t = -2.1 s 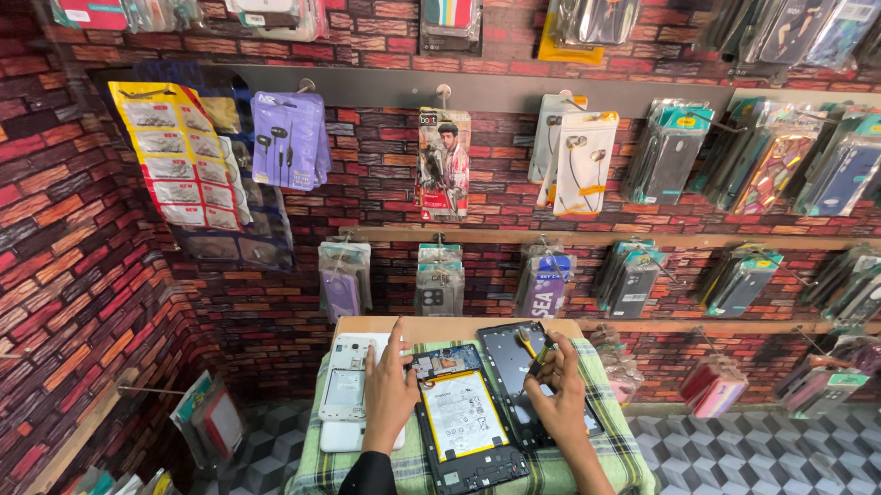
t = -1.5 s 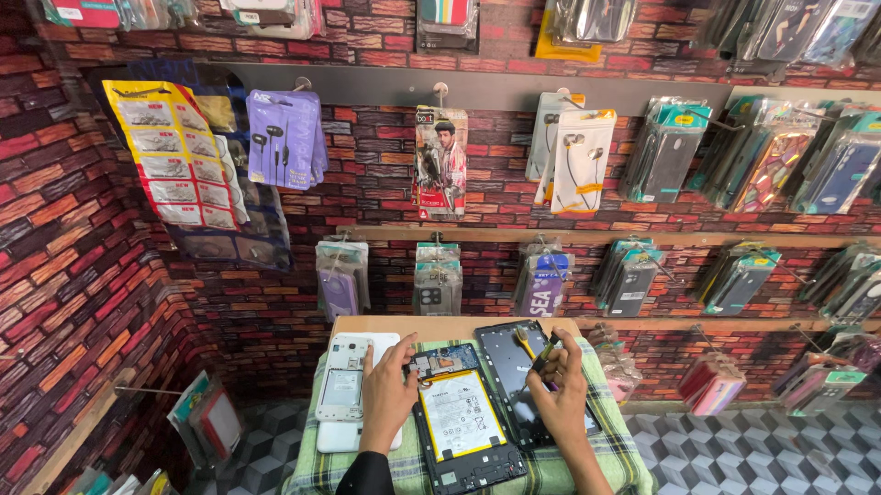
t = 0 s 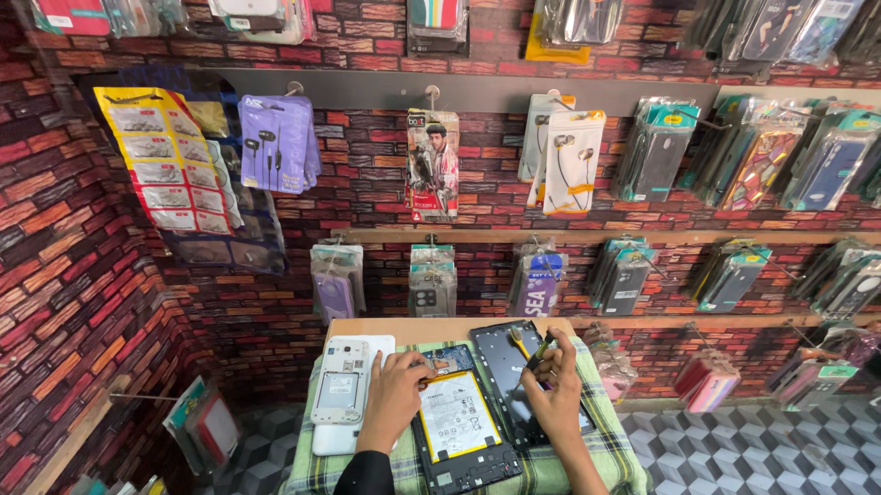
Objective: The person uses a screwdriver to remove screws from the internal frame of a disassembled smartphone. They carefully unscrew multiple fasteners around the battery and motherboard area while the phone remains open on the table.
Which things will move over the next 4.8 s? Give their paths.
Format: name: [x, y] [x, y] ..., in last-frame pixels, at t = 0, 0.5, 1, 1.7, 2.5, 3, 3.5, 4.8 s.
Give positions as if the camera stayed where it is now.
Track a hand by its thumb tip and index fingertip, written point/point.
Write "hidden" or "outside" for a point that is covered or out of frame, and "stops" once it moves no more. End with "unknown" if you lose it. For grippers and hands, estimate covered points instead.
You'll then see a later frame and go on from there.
green and black precision screwdriver: [538, 355] [529, 333] [473, 331] [475, 333] [474, 333] [473, 332] [464, 336] [456, 341]
right hand: [529, 373]/[554, 329] [509, 351]/[547, 310] [462, 344]/[493, 303] [463, 346]/[493, 305] [464, 345]/[493, 305] [461, 346]/[489, 304] [452, 343]/[472, 312] [447, 349]/[465, 319]

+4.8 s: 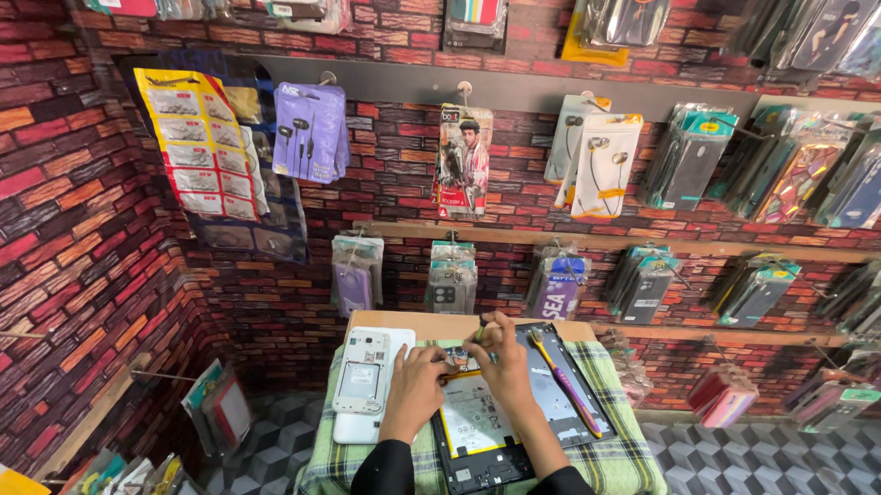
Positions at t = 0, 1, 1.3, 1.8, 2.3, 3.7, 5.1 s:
green and black precision screwdriver: [476, 340] [473, 345] [472, 344] [478, 339] [492, 333] [538, 329] [478, 336]
left hand: [434, 380]/[453, 373] [436, 381]/[450, 373] [436, 382]/[451, 373] [434, 378]/[448, 371] [435, 371]/[442, 352] [434, 371]/[439, 355] [430, 372]/[438, 366]
right hand: [467, 347]/[487, 317] [460, 349]/[482, 322] [462, 352]/[478, 323] [471, 346]/[486, 317] [487, 348]/[510, 311] [521, 341]/[561, 309] [467, 347]/[500, 312]

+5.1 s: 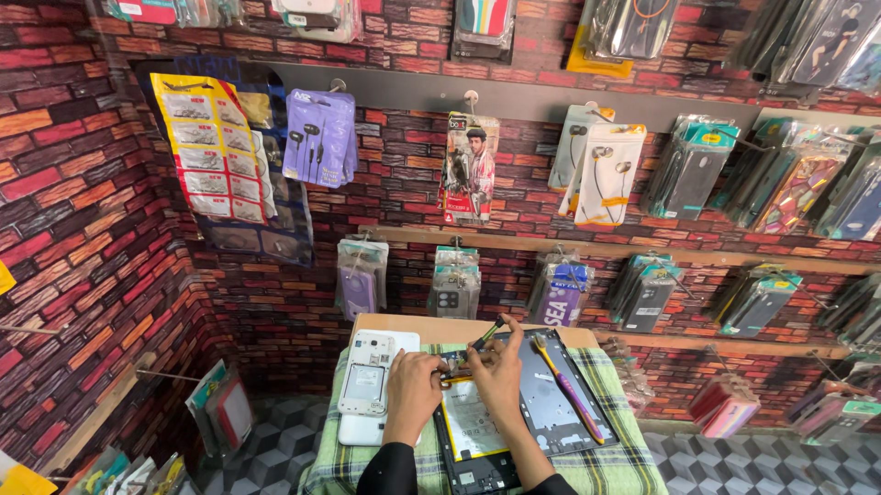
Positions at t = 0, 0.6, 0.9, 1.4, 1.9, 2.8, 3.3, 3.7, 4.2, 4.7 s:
green and black precision screwdriver: [483, 340] [479, 339] [455, 348] [464, 347] [458, 350] [464, 349] [468, 349] [465, 348] [575, 360] [573, 374]
left hand: [435, 375]/[443, 369] [435, 375]/[442, 370] [433, 378]/[442, 370] [434, 376]/[442, 371] [433, 375]/[442, 366] [432, 380]/[441, 373] [434, 376]/[442, 371] [433, 377]/[441, 369] [435, 372]/[442, 370] [427, 375]/[438, 350]
right hand: [472, 351]/[505, 316] [469, 351]/[499, 314] [454, 360]/[464, 323] [453, 354]/[475, 324] [447, 361]/[463, 331] [455, 358]/[475, 329] [458, 356]/[479, 329] [455, 360]/[476, 328] [556, 372]/[603, 349] [561, 382]/[602, 353]

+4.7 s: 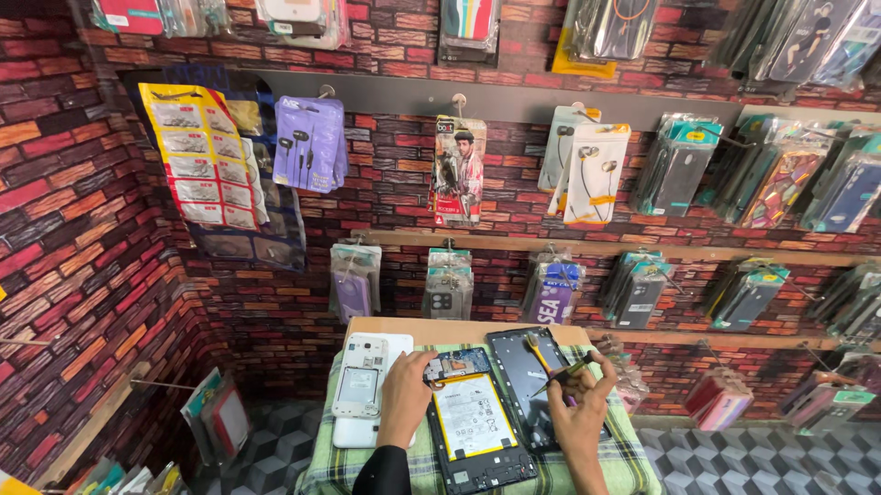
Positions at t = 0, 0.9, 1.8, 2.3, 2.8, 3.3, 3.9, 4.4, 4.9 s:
green and black precision screwdriver: [566, 373] [538, 349] [467, 344] [468, 343] [470, 343] [468, 341] [440, 350] [426, 354] [428, 360]
left hand: [421, 378]/[432, 352] [406, 378]/[423, 339] [413, 383]/[431, 344] [416, 383]/[432, 345] [414, 384]/[432, 345] [414, 384]/[432, 346] [417, 382]/[431, 345] [419, 375]/[419, 339] [417, 375]/[419, 342]
right hand: [554, 381]/[594, 352] [518, 360]/[558, 328] [453, 353]/[489, 323] [454, 355]/[488, 324] [456, 354]/[490, 325] [453, 353]/[489, 321] [432, 362]/[447, 331] [425, 371]/[433, 341] [420, 370]/[437, 345]

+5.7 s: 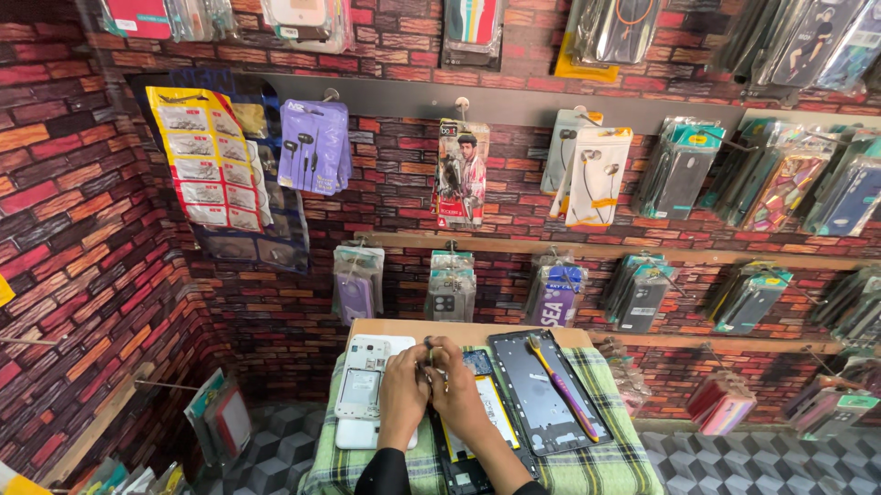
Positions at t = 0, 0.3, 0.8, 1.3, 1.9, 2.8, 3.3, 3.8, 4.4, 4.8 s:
green and black precision screwdriver: [428, 355] [432, 356] [442, 355] [474, 346] [573, 353] [572, 364] [573, 362] [574, 359] [552, 348] [482, 336]
left hand: [422, 372]/[424, 349] [423, 374]/[428, 354] [426, 378]/[431, 362] [426, 378]/[434, 363] [429, 373]/[434, 363] [427, 373]/[434, 364] [427, 373]/[434, 364] [427, 372]/[434, 363] [427, 373]/[431, 353] [421, 376]/[431, 350]
right hand: [428, 371]/[437, 340] [430, 371]/[439, 340] [431, 367]/[451, 340] [464, 347]/[494, 329] [560, 363]/[596, 336] [560, 372]/[583, 343] [564, 372]/[589, 343] [561, 367]/[593, 341] [537, 354]/[573, 330] [473, 334]/[509, 314]

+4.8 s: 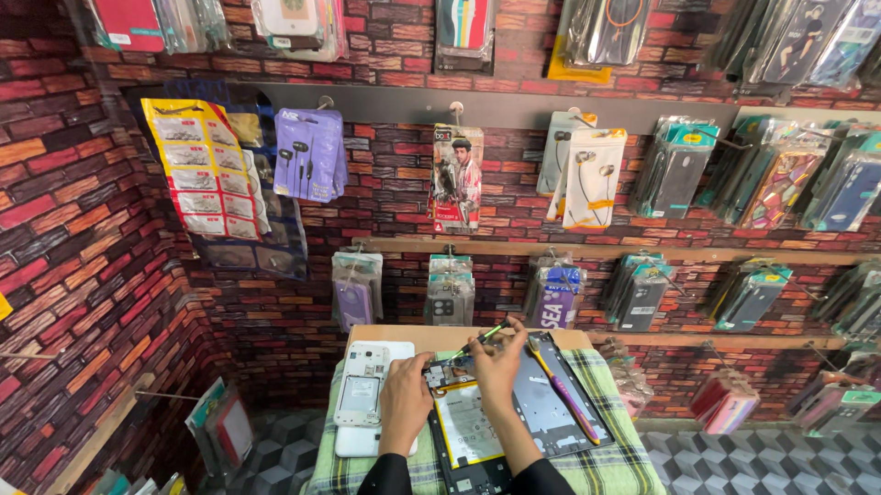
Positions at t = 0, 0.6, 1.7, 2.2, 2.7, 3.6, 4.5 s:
left hand: [420, 381]/[430, 355] [420, 380]/[426, 347] [406, 377]/[408, 334] [407, 378]/[411, 337] [409, 381]/[412, 337] [415, 383]/[404, 326] [424, 387]/[414, 324]
right hand: [471, 338]/[507, 317] [468, 346]/[504, 328] [461, 351]/[491, 328] stops

